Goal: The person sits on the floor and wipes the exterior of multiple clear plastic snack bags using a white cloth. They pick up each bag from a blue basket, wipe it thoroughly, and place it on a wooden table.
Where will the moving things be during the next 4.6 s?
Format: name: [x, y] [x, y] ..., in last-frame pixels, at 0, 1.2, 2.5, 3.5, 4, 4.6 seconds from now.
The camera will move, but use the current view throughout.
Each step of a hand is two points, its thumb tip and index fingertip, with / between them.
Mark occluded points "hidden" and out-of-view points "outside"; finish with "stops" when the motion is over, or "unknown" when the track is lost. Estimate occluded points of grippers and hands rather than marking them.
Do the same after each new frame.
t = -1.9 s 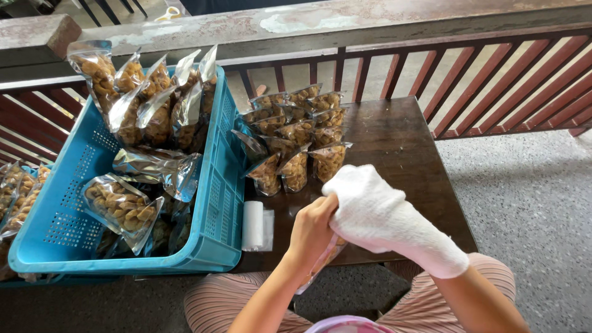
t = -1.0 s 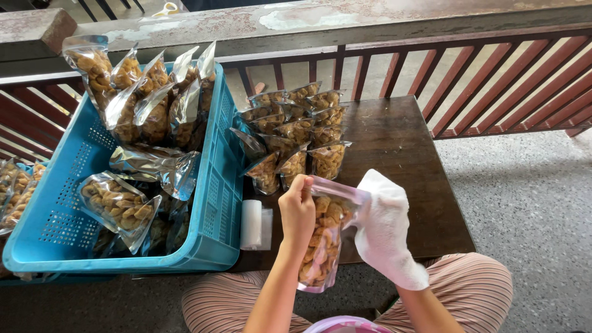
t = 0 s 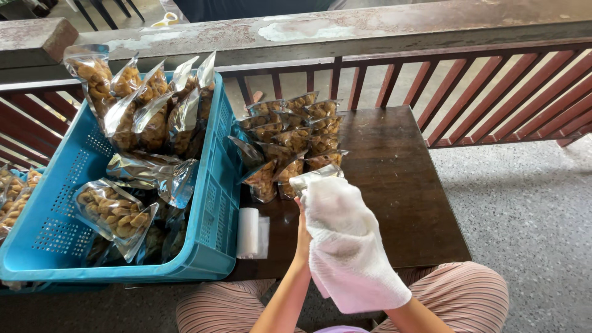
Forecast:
white cloth: [347, 245] [353, 217] [354, 238] [357, 209] [359, 247] [423, 216]
clear foil-backed snack bag: [316, 190] [318, 198] [301, 175] [329, 183] [303, 184] [360, 232]
left hand: [306, 197]/[324, 185] [308, 222]/[336, 202] [274, 181]/[295, 166] [327, 198]/[339, 177] [264, 186]/[291, 169] [364, 223]/[368, 197]
right hand: [324, 259]/[330, 230] [335, 216]/[342, 199] [336, 226]/[335, 209] [332, 205]/[326, 192] [338, 238]/[327, 227] [416, 209]/[403, 204]

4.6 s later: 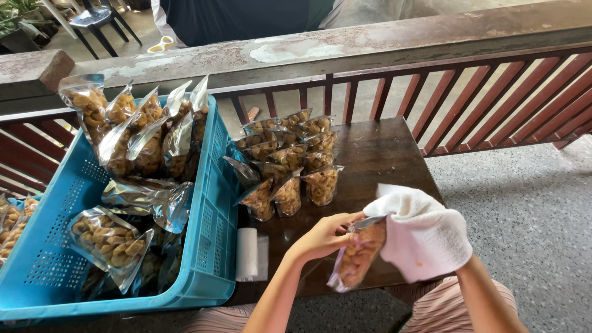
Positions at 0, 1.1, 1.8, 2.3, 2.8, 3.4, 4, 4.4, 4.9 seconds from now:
white cloth: [421, 231] [350, 121] [385, 181] [360, 231] [365, 270] [365, 216] [363, 221] [361, 236] [367, 226]
clear foil-backed snack bag: [357, 252] [319, 120] [324, 120] stops
clear foil-backed snack bag: [151, 200] [144, 190] [113, 163] [315, 198] [309, 227] [312, 251] [315, 274] [312, 267] [311, 260]
left hand: [362, 241]/[365, 213] [183, 220]/[189, 191] [134, 190]/[125, 168] [293, 214]/[296, 179] [290, 175]/[291, 178] [327, 208]/[319, 200] [321, 217]/[327, 202] [313, 215]/[322, 209] [303, 210]/[308, 203]
right hand: [413, 225]/[400, 219] [333, 106]/[334, 104] [378, 190]/[371, 175] [337, 216]/[333, 193] [344, 271]/[338, 246] [340, 225]/[337, 207] [341, 226]/[340, 204] [349, 239]/[344, 216] [355, 236]/[348, 210]

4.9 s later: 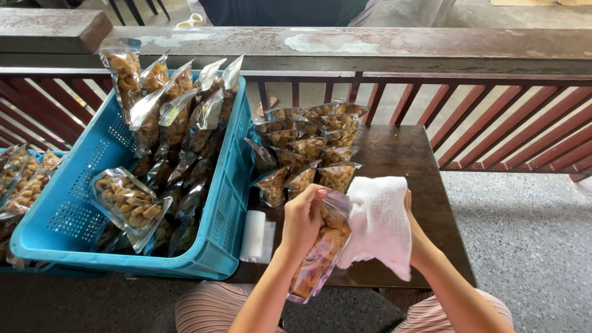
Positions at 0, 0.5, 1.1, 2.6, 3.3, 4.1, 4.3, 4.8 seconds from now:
white cloth: [379, 222] [380, 232] [399, 225] [382, 247] [368, 211] [351, 254] [364, 262] [361, 237]
clear foil-backed snack bag: [322, 245] [327, 270] [335, 247] [342, 232] [334, 205] [307, 184] [311, 195] [326, 187]
left hand: [321, 197]/[326, 191] [340, 205]/[342, 207] [335, 200]/[333, 199] [318, 184]/[312, 180] [338, 235]/[331, 198] [294, 192]/[294, 174] [282, 186]/[298, 172] [299, 199]/[315, 176]
right hand: [366, 230]/[363, 204] [361, 227]/[355, 199] [384, 230]/[375, 199] [347, 209]/[352, 190] [342, 203]/[348, 185] [330, 225]/[344, 205] [336, 235]/[344, 213] [332, 252]/[334, 231]

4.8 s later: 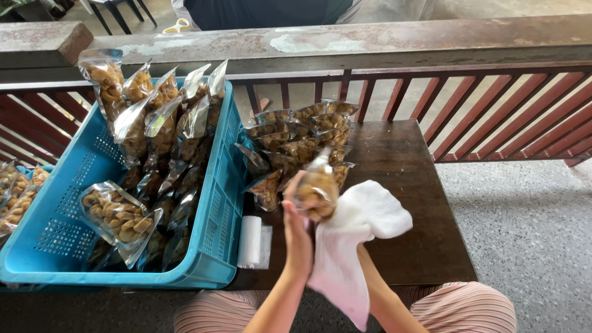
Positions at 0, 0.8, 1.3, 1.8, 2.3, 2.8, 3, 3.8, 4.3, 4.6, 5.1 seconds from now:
white cloth: [353, 239] [399, 287] [400, 218] [384, 168] [377, 164] [378, 168] [379, 193] [318, 238] [316, 272] [325, 249] [318, 244]
clear foil-backed snack bag: [315, 190] [325, 209] [406, 171] [375, 126] [365, 120] [360, 125] stops
clear foil-backed snack bag: [119, 218] [119, 218] [119, 218] [119, 218] [119, 218] [119, 218] [119, 218] [119, 218] [120, 214] [110, 207] [225, 186]
left hand: [287, 205]/[303, 180] [305, 192]/[312, 184] [395, 158]/[396, 140] [358, 130]/[360, 125] [347, 140]/[352, 137] [369, 176]/[356, 153] [353, 197]/[353, 204] [278, 174]/[271, 171] [174, 200]/[167, 191] [157, 192]/[147, 191] [185, 169]/[191, 162]
right hand: [326, 256]/[326, 235] [404, 276]/[404, 261] [400, 188]/[402, 166] [375, 134]/[376, 117] [377, 124]/[387, 111] [410, 162]/[403, 142] [407, 194]/[406, 174] [346, 245]/[322, 241] [308, 264]/[291, 259] [319, 251]/[304, 243] [315, 260]/[304, 245]

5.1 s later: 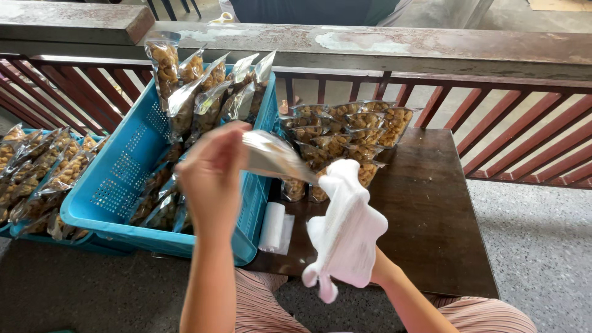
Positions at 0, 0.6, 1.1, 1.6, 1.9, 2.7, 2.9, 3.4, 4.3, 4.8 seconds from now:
white cloth: [344, 229] [398, 245] [407, 232] [397, 218] [395, 207] [398, 221] [393, 208] [407, 217] [393, 220] [399, 235]
clear foil-backed snack bag: [273, 157] [355, 247] [363, 253] [352, 263] [393, 273] [357, 250] [356, 258] [364, 241] [365, 249] [357, 240]
left hand: [242, 138]/[245, 135] [363, 199]/[353, 200] [359, 213]/[356, 209] [361, 208]/[357, 207] [365, 225]/[374, 203] [353, 210]/[364, 202] [358, 211]/[368, 202] [351, 196]/[351, 196] [365, 200]/[368, 197] [346, 185]/[349, 187]
right hand: [341, 244]/[330, 230] [384, 227]/[396, 208] [386, 225]/[394, 209] [368, 236]/[378, 212] [386, 218]/[385, 199] [386, 235]/[385, 214] [378, 234]/[379, 217] [419, 199]/[409, 189] [381, 214]/[388, 215] [388, 214]/[384, 212]

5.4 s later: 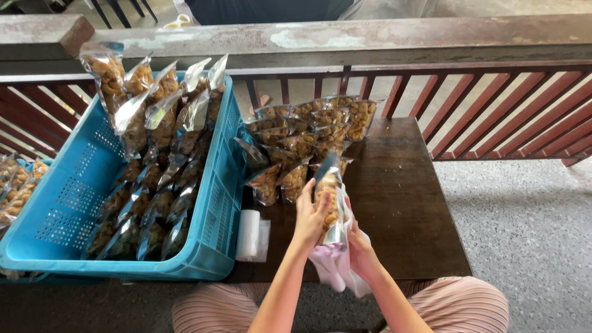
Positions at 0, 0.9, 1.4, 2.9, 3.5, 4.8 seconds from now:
white cloth: [344, 259] [343, 196] [330, 185] [327, 203] [346, 253] [390, 197]
clear foil-backed snack bag: [329, 203] [322, 219] [335, 245] [323, 236] [307, 190] [371, 120]
left hand: [327, 193]/[313, 178] [311, 213]/[317, 189] [305, 217]/[326, 196] [306, 213]/[320, 198] [285, 194]/[305, 181] [369, 116]/[371, 104]
right hand: [349, 224]/[342, 206] [329, 209]/[346, 179] [328, 209]/[338, 171] [316, 211]/[325, 164] [324, 255]/[349, 215] [384, 127]/[387, 121]

